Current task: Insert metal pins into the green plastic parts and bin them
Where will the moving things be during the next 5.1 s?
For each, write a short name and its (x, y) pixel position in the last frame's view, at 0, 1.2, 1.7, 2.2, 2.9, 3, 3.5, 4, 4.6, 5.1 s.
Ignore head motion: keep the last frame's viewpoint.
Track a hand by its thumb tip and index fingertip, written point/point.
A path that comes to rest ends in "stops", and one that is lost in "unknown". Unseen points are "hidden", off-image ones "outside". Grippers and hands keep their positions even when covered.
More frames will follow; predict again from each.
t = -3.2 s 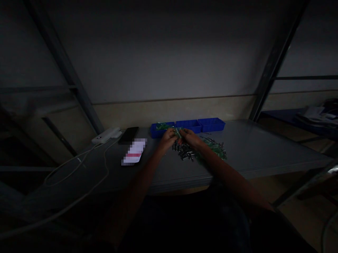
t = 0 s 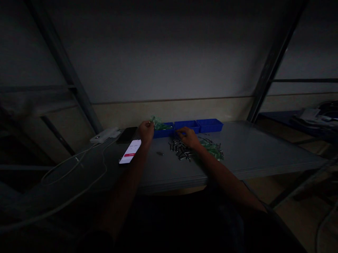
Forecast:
small clear green-printed plastic bag: hidden (199, 141) (183, 130) (172, 134) (176, 134) (177, 133) (175, 133) (176, 130) (173, 130) (171, 129)
left hand: (152, 122)/(153, 123) (171, 134)/(171, 135) (178, 133)/(179, 138) (170, 130)/(171, 134) (170, 135)/(174, 136) (172, 135)/(175, 136) (172, 129)/(173, 136) (174, 134)/(173, 132) (168, 127)/(172, 135) (168, 131)/(167, 130)
right hand: (179, 134)/(175, 132) (200, 146)/(198, 139) (185, 127)/(183, 127) (175, 137)/(171, 135) (176, 130)/(178, 135) (177, 130)/(177, 134) (177, 133)/(176, 134) (180, 124)/(179, 134) (178, 131)/(176, 132) (180, 132)/(177, 131)

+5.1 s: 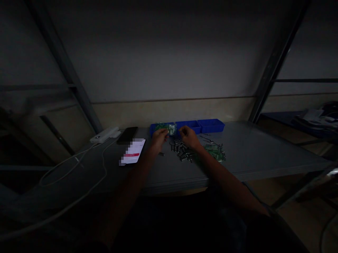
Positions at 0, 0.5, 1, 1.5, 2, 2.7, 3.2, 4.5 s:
small clear green-printed plastic bag: (172, 129) (174, 129) (178, 132) (175, 131) (177, 132) (172, 133) (178, 131) (179, 132)
left hand: (168, 131)/(168, 130) (170, 129)/(170, 128) (172, 135)/(175, 134) (174, 130)/(174, 132) (173, 134)/(175, 131) (167, 127)/(172, 133) (175, 133)/(178, 131) (176, 132)/(178, 130)
right hand: (181, 133)/(178, 132) (180, 131)/(177, 134) (179, 130)/(179, 131) (179, 136)/(174, 133) (179, 125)/(179, 135) (178, 134)/(173, 132) (180, 126)/(180, 135) (181, 125)/(180, 134)

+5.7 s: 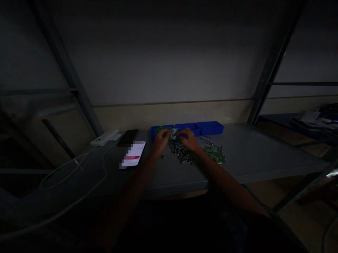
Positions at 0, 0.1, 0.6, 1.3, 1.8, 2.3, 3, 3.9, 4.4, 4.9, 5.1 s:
right hand: (180, 137)/(175, 136) (178, 131)/(177, 138) (181, 129)/(183, 136) (179, 134)/(178, 136) (179, 132)/(179, 137) (181, 140)/(173, 136) (178, 132)/(179, 139) (180, 128)/(179, 137) (180, 130)/(181, 137) (181, 131)/(180, 135) (178, 134)/(176, 136)

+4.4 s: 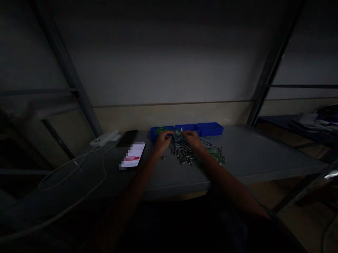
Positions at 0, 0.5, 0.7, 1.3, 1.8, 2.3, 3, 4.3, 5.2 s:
small clear green-printed plastic bag: (178, 134) (177, 135) (173, 135) (173, 142) (174, 131) (174, 137) (169, 135) (177, 135) (176, 135)
left hand: (171, 138)/(175, 135) (171, 131)/(173, 139) (167, 130)/(174, 141) (171, 138)/(170, 140) (172, 136)/(171, 135) (171, 138)/(171, 136) (165, 128)/(170, 138) (172, 139)/(175, 138) (173, 140)/(175, 135)
right hand: (180, 131)/(181, 138) (181, 132)/(180, 136) (178, 135)/(176, 137) (177, 143)/(172, 141) (174, 133)/(175, 145) (176, 133)/(181, 141) (176, 138)/(173, 137) unknown

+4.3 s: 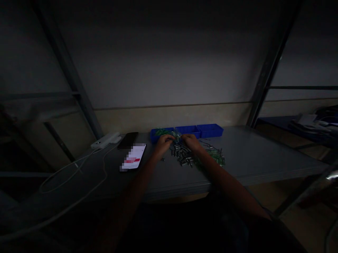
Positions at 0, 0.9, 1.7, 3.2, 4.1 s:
left hand: (172, 141)/(175, 139) (173, 141)/(175, 137) (168, 136)/(172, 145) (169, 133)/(173, 141) (174, 135)/(173, 136)

